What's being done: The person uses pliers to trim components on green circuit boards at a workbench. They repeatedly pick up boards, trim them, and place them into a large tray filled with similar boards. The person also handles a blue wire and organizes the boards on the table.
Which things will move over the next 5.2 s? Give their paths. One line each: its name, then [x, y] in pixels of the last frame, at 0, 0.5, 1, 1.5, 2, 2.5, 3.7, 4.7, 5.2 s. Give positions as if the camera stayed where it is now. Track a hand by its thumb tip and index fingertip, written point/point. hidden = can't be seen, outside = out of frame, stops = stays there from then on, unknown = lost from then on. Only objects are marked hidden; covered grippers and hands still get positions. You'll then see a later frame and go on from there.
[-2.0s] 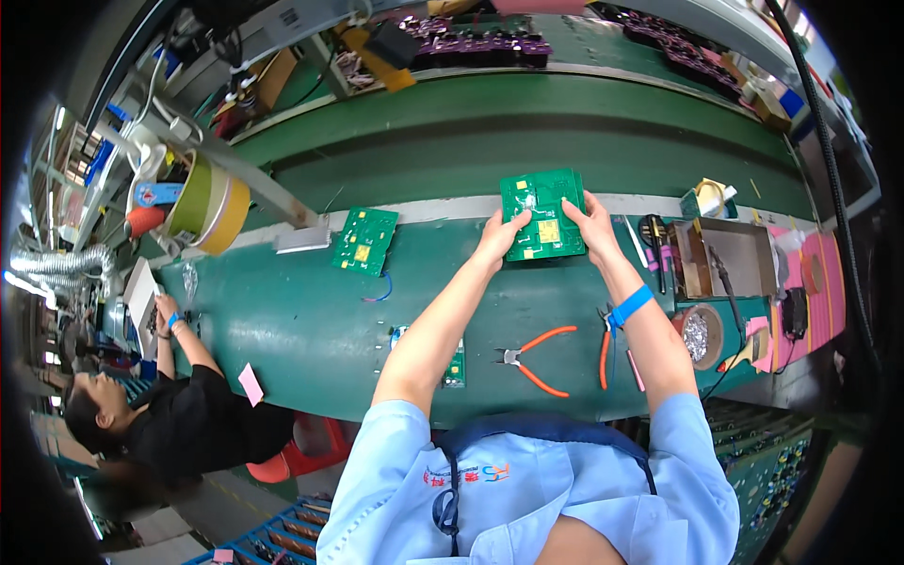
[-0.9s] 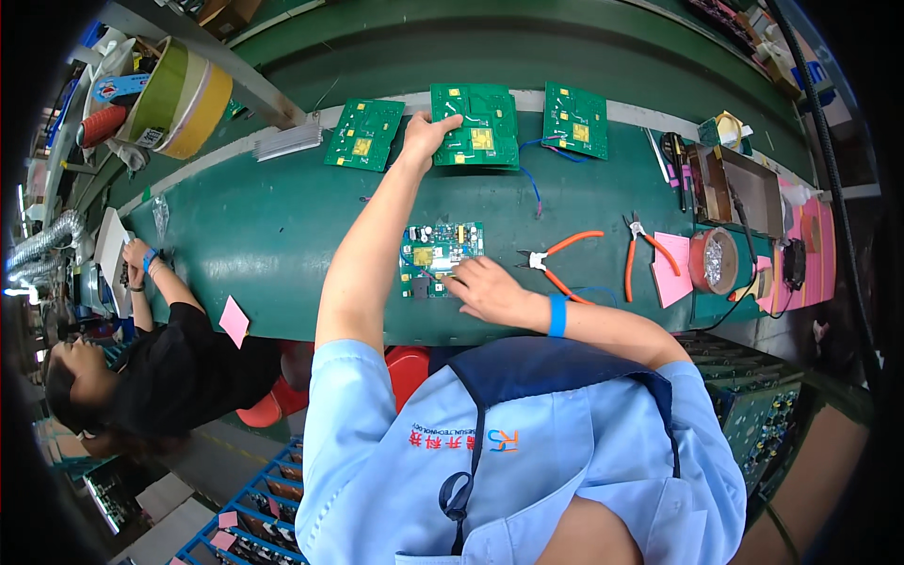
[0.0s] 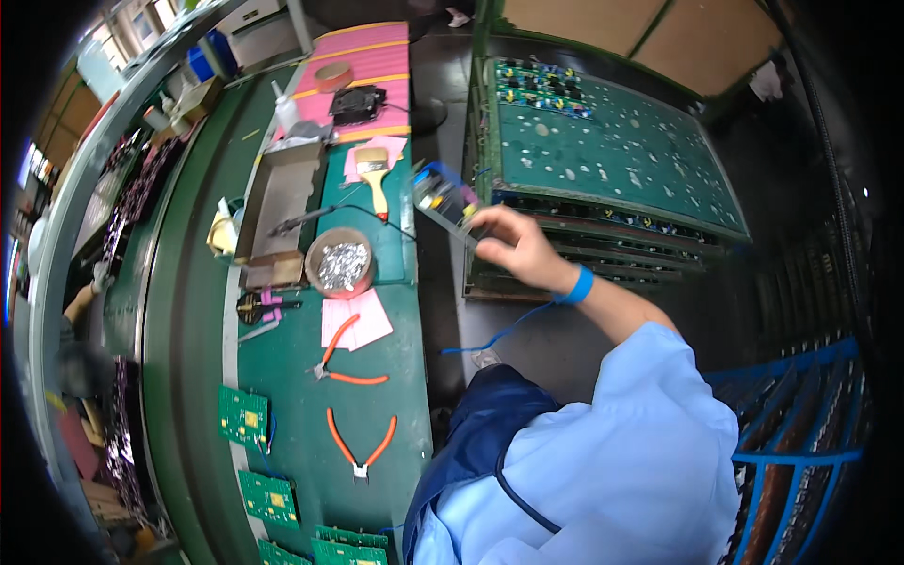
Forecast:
green circuit board with blue wire: [449, 205] [542, 137] [519, 126] [518, 122] [535, 94] hidden hidden hidden hidden
green circuit board with blue wire: hidden hidden hidden hidden hidden [353, 543] [357, 564] [345, 555] [343, 564]
orange-handled cutting pliers: [360, 452] [360, 452] [360, 452] [360, 452] [360, 452] [360, 452] [360, 452] [358, 450] [329, 533]
right hand: [481, 250]/[473, 231] [551, 160]/[547, 147] [527, 147]/[523, 137] [524, 144]/[519, 133] [535, 129]/[508, 127] [402, 421]/[382, 421] [324, 532]/[331, 541] [377, 430]/[345, 429] [363, 512]/[336, 510]

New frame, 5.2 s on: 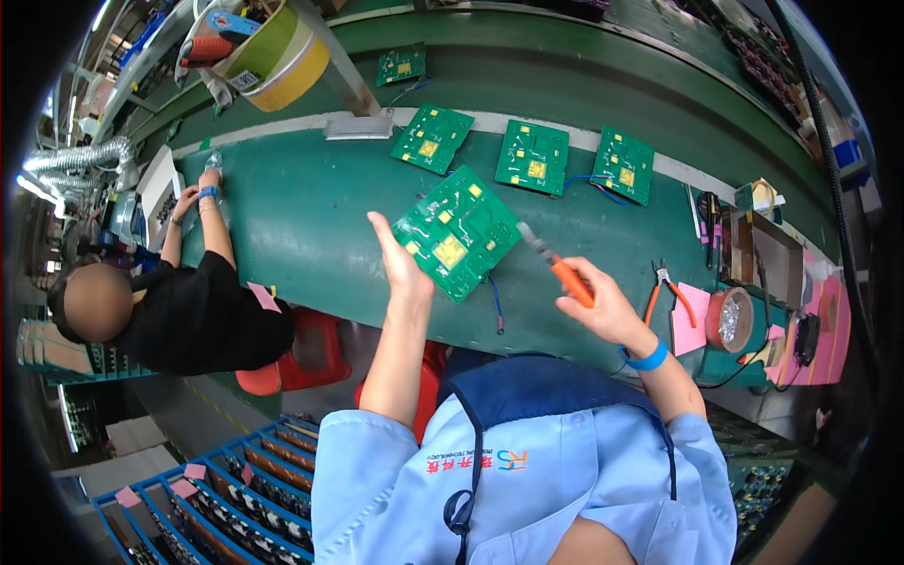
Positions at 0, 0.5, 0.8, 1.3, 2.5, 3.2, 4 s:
green circuit board with blue wire: [458, 232] [482, 245] [487, 247] [464, 235] [436, 221] [434, 225] [464, 234]
orange-handled cutting pliers: [557, 264] [494, 263] [497, 270] [683, 256] [649, 281] [646, 285] [654, 280]
left hand: [367, 215]/[423, 207] [402, 232]/[458, 219] [412, 229]/[463, 221] [368, 208]/[431, 201] [351, 211]/[406, 199] [346, 213]/[396, 204] [381, 213]/[430, 207]
right hand: [559, 304]/[558, 267] [522, 297]/[518, 249] [522, 298]/[518, 260] [685, 257]/[665, 242] [641, 297]/[666, 274] [641, 301]/[671, 268] [572, 271]/[529, 281]

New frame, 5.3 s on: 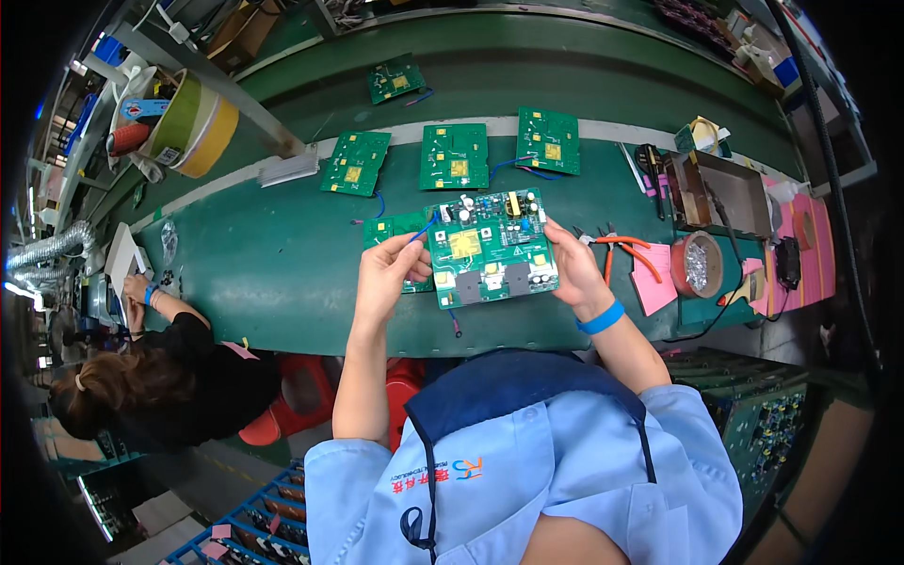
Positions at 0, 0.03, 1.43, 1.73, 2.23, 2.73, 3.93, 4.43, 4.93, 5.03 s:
green circuit board with blue wire: [492, 247] [491, 248] [505, 239] [513, 252] [509, 270] [462, 281] hidden hidden hidden hidden
green circuit board with blue wire: [397, 243] [397, 243] [397, 243] [399, 253] [398, 254] [379, 268] [476, 270] [470, 288] [430, 274] [431, 272]
left hand: [417, 243]/[424, 235] [416, 243]/[425, 236] [378, 265]/[354, 252] [385, 274]/[361, 266] [383, 269]/[373, 259] [323, 259]/[360, 252] [385, 239]/[443, 237] [400, 245]/[449, 241] [369, 246]/[423, 229] [369, 246]/[421, 229]
right hand: [546, 227]/[520, 208] [546, 227]/[520, 209] [556, 225]/[528, 217] [560, 238]/[539, 232] [545, 261]/[534, 248] [489, 274]/[476, 258] [547, 240]/[514, 227] [548, 245]/[521, 224] [596, 281]/[610, 232] [598, 275]/[609, 232]

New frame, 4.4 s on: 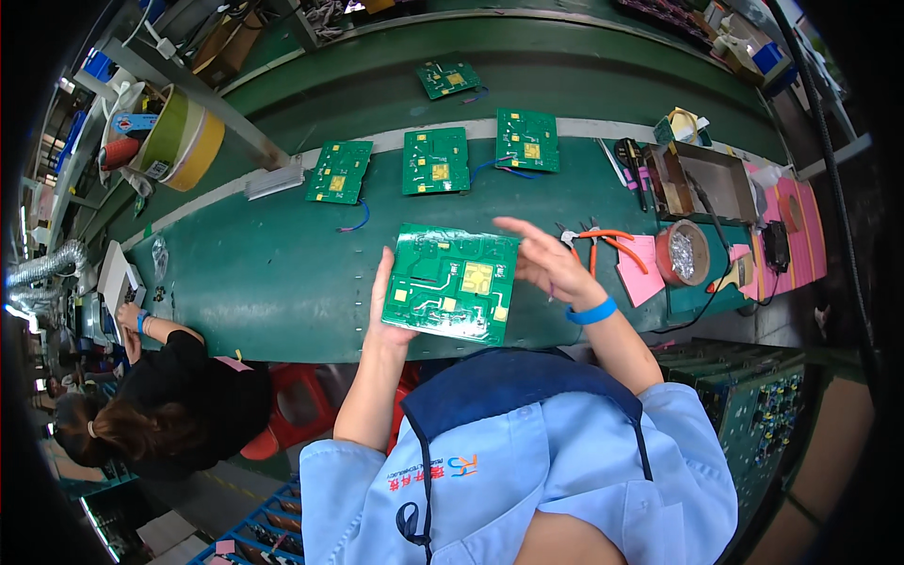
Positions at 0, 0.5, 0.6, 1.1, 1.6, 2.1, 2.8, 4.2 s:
green circuit board with blue wire: [451, 282] [428, 266] [428, 264] [420, 260] [426, 270] [435, 271] [450, 258] [446, 246]
orange-handled cutting pliers: [585, 240] [585, 240] [582, 242] [575, 220] [502, 230] [502, 234] [533, 225] [571, 242]
left hand: [384, 249]/[432, 242] [354, 251]/[406, 232] [354, 251]/[404, 232] [349, 254]/[392, 234] [357, 265]/[396, 241] [373, 268]/[410, 246] [391, 244]/[428, 228] [368, 264]/[419, 261]
right hand: [529, 240]/[502, 222] [582, 276]/[593, 227] [584, 269]/[592, 226] [573, 238]/[559, 224] [532, 250]/[525, 208] [530, 248]/[524, 215] [533, 256]/[537, 224] [507, 255]/[493, 235]

